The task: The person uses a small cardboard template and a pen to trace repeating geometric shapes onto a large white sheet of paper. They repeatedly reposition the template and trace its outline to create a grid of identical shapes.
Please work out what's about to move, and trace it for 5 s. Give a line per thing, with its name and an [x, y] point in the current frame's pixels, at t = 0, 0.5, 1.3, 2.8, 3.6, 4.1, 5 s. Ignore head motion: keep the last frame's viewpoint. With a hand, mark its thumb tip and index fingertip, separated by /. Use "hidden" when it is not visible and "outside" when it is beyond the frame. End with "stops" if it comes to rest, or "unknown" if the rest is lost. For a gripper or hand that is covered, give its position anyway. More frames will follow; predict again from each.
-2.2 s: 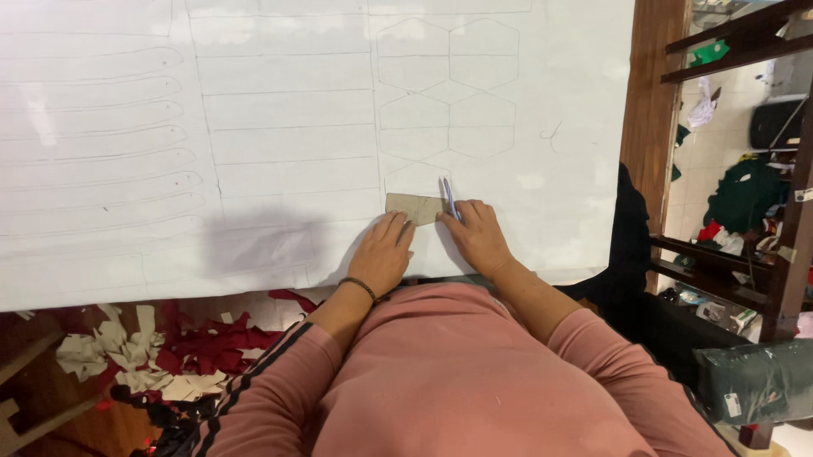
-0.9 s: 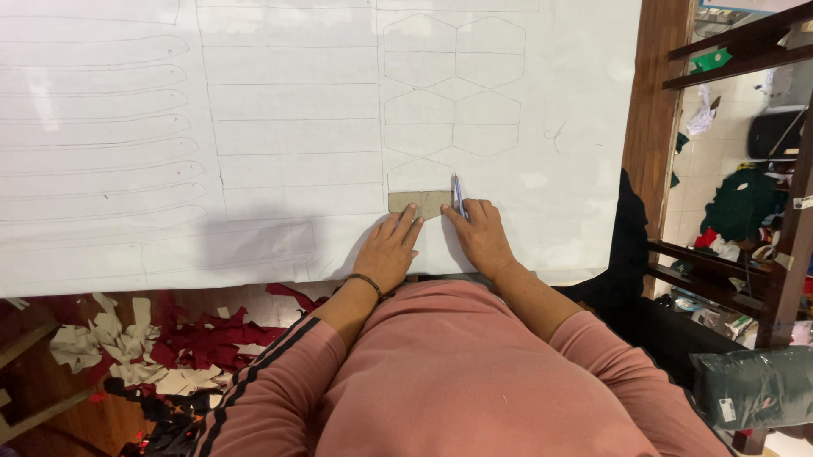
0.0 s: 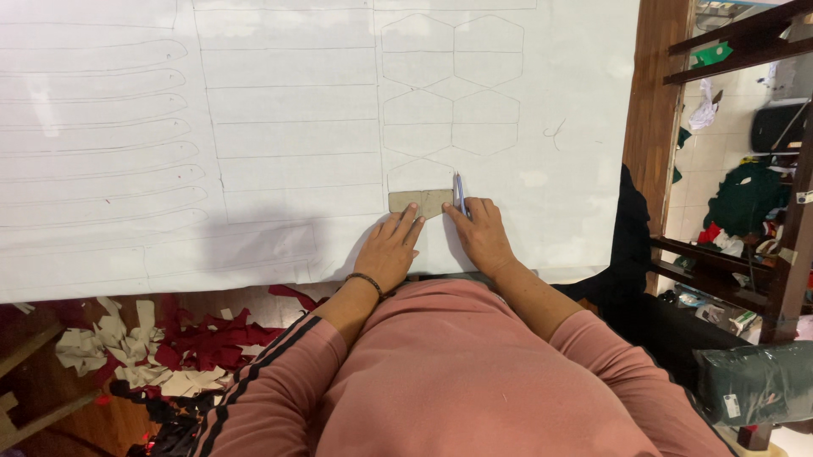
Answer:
small cardboard template: [422, 202] [421, 200] [420, 199] [392, 201] [420, 200] [433, 200] [439, 200]
blue pen: [460, 194] [459, 194] [461, 190] [407, 181] [475, 189] [469, 212] [436, 227]
left hand: [415, 252]/[422, 218] [421, 243]/[431, 213] [421, 243]/[431, 213] [421, 246]/[422, 218] [424, 243]/[431, 211] [419, 225]/[433, 213] [431, 225]/[415, 204]
right hand: [458, 218]/[446, 205] [457, 219]/[446, 205] [449, 202]/[445, 187] [399, 185]/[405, 190] [462, 190]/[463, 187] [466, 212]/[463, 206] [422, 228]/[419, 219]

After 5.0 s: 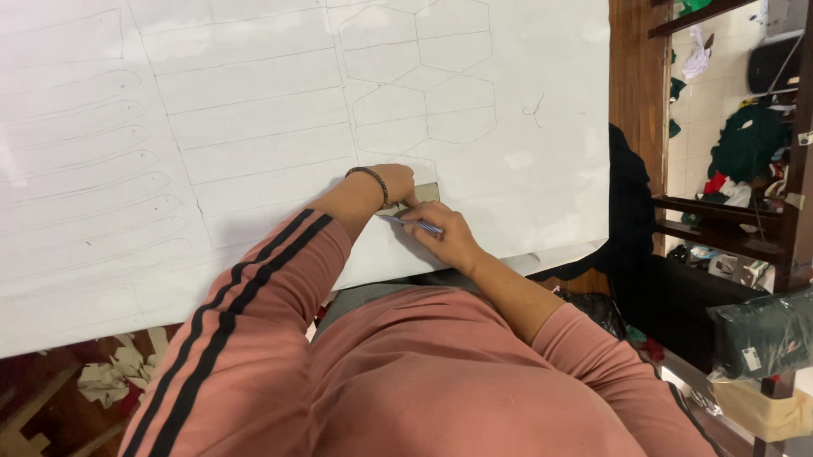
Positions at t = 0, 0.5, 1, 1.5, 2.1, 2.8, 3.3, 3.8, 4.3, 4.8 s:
small cardboard template: [422, 194] [421, 192] [417, 198] [419, 198] [430, 195] [449, 191] [471, 160] stops
blue pen: [420, 225] [410, 225] [437, 223] [466, 205] [457, 193] [479, 155] [493, 158] [503, 154] [498, 152] [505, 150]
left hand: [417, 221]/[399, 202] [402, 223]/[395, 203] [414, 225]/[399, 198] [399, 217]/[397, 195] [422, 236]/[438, 216] [430, 197]/[436, 171] [459, 225]/[468, 185] [483, 217]/[473, 180] [479, 210]/[471, 179] [478, 209]/[470, 180]
right hand: [406, 228]/[402, 219] [400, 228]/[395, 219] [426, 227]/[424, 221] [456, 207]/[452, 205] [453, 215]/[445, 203] [471, 195]/[476, 184] [492, 178]/[487, 174] [501, 177]/[487, 165] [500, 177]/[484, 162] [506, 176]/[494, 163]

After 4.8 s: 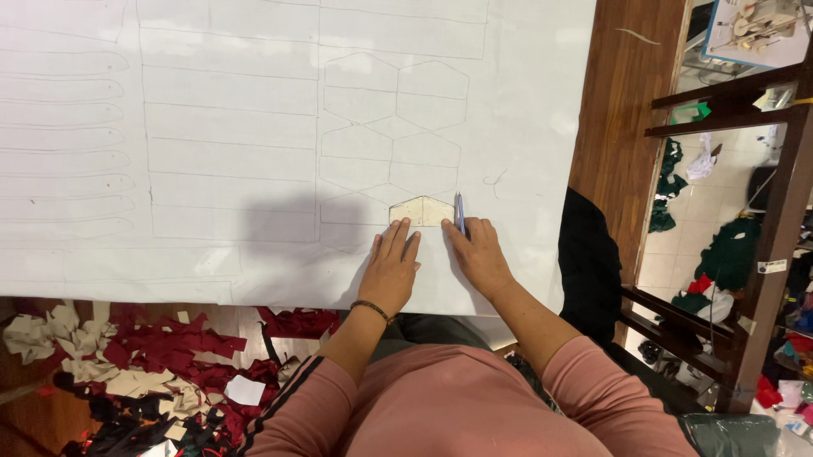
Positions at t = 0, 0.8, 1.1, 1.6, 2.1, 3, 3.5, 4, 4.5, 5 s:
small cardboard template: [422, 212] [422, 212] [422, 212] [422, 212] [422, 214] [423, 214] [424, 214] [417, 215] [398, 216] [416, 214]
blue pen: [460, 215] [459, 214] [460, 214] [460, 216] [460, 217] [461, 218] [472, 216] [451, 201] [418, 203] [448, 203]
left hand: [417, 264]/[417, 235] [424, 265]/[421, 227] [424, 264]/[421, 228] [424, 266]/[421, 229] [423, 267]/[421, 230] [424, 266]/[422, 230] [431, 260]/[433, 229] stops
right hand: [456, 239]/[447, 224] [456, 242]/[447, 224] [455, 240]/[446, 223] [456, 242]/[446, 224] [456, 244]/[446, 227] [456, 244]/[446, 228] [467, 243]/[457, 226] [438, 198]/[433, 193] [409, 209]/[407, 201] [440, 207]/[438, 201]

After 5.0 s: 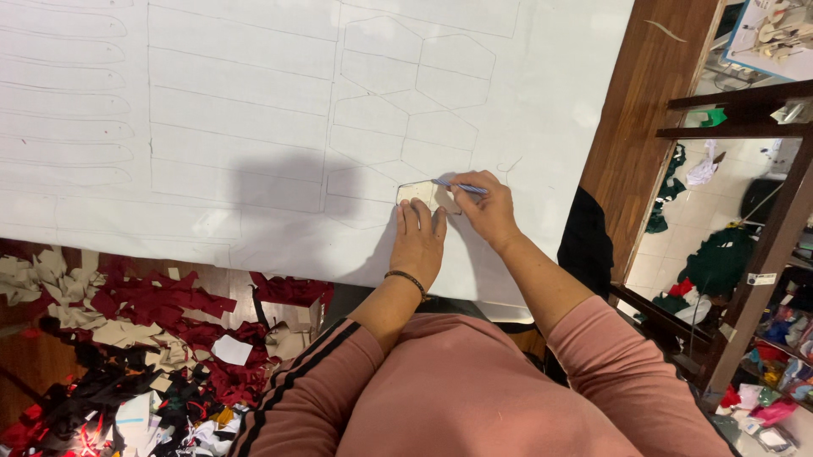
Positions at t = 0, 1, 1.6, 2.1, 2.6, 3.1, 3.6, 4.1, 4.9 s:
small cardboard template: [427, 194] [431, 194] [434, 194] [447, 197] [447, 195] [446, 199] [440, 197] [430, 227] [429, 225]
blue pen: [461, 187] [484, 216] [472, 237] [441, 221] [435, 219] [493, 224] [464, 192] [444, 251] [449, 246]
left hand: [432, 241]/[439, 210] [432, 240]/[440, 209] [432, 228]/[440, 210] [444, 214]/[426, 198] [440, 208]/[425, 193] [411, 194]/[439, 208] [416, 197]/[431, 192] [412, 249]/[420, 238] [422, 269]/[430, 240]
right hand: [453, 190]/[451, 183] [479, 212]/[475, 209] [468, 236]/[465, 230] [429, 224]/[428, 216] [424, 219]/[423, 210] [482, 225]/[483, 220] [455, 212]/[464, 193] [456, 247]/[452, 242] [462, 246]/[454, 230]

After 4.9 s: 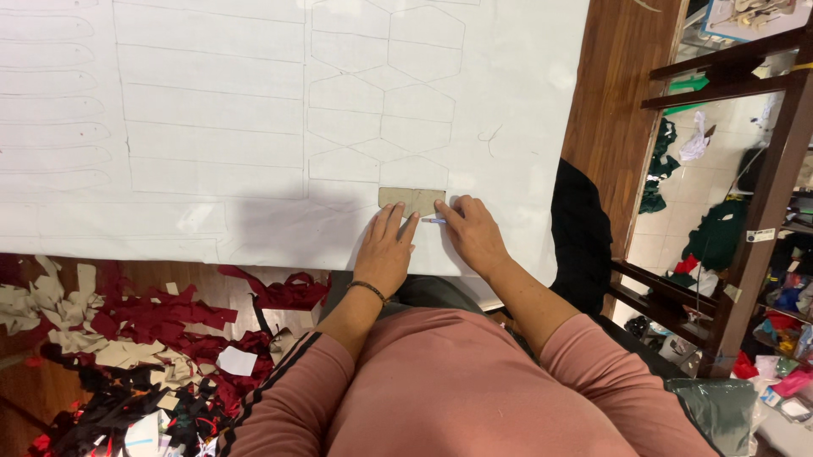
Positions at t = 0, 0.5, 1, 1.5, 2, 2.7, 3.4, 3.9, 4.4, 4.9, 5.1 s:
small cardboard template: [413, 201] [412, 200] [412, 201] [411, 201] [412, 200] [387, 196] [428, 199] stops
blue pen: [436, 221] [435, 220] [436, 220] [436, 219] [436, 219] [406, 192] [416, 228] [412, 221] [421, 225] [445, 222] [461, 215]
left hand: [410, 245]/[415, 215] [410, 245]/[415, 214] [409, 244]/[415, 214] [411, 241]/[417, 214] [408, 243]/[418, 213] [418, 239]/[415, 213] [423, 214]/[404, 194] [403, 208]/[400, 206] [411, 205]/[405, 199] [391, 196]/[416, 212] [387, 196]/[416, 211]
right hand: [449, 220]/[439, 205] [448, 221]/[439, 204] [449, 222]/[439, 204] [449, 223]/[439, 205] [449, 222]/[439, 204] [398, 193]/[399, 191] [411, 230]/[407, 222] [404, 224]/[401, 216] [415, 224]/[411, 218] [438, 223]/[435, 219] [452, 216]/[451, 212]

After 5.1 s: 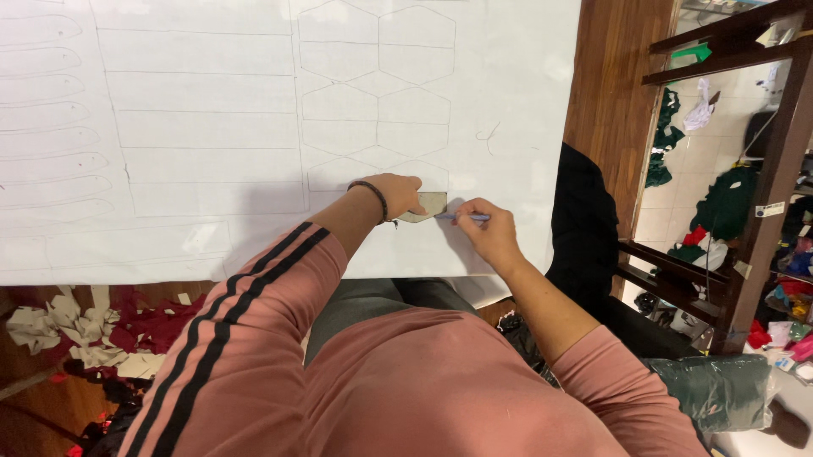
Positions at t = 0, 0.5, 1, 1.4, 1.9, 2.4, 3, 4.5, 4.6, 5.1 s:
blue pen: [464, 216] [466, 220] [459, 230] [508, 187] [537, 131] outside outside [558, 59] [556, 58] outside
large white paper sheet: [281, 138] [281, 138] [281, 138] [281, 138] [281, 138] [281, 138] [281, 138] [281, 138] [281, 138] [294, 115]
left hand: [389, 202]/[419, 215] [383, 207]/[420, 218] [385, 209]/[419, 219] [431, 214]/[407, 208] [263, 159]/[231, 132] [259, 155]/[228, 125] [256, 153]/[225, 122] [182, 126]/[146, 102] [140, 88]/[94, 57] outside
right hand: [455, 217]/[453, 214] [463, 219]/[459, 212] [456, 230]/[454, 223] [489, 209]/[485, 198] [495, 155]/[515, 130] [384, 41]/[369, 18] [413, 25]/[392, 9] [519, 87]/[533, 60] [514, 82]/[543, 53] outside

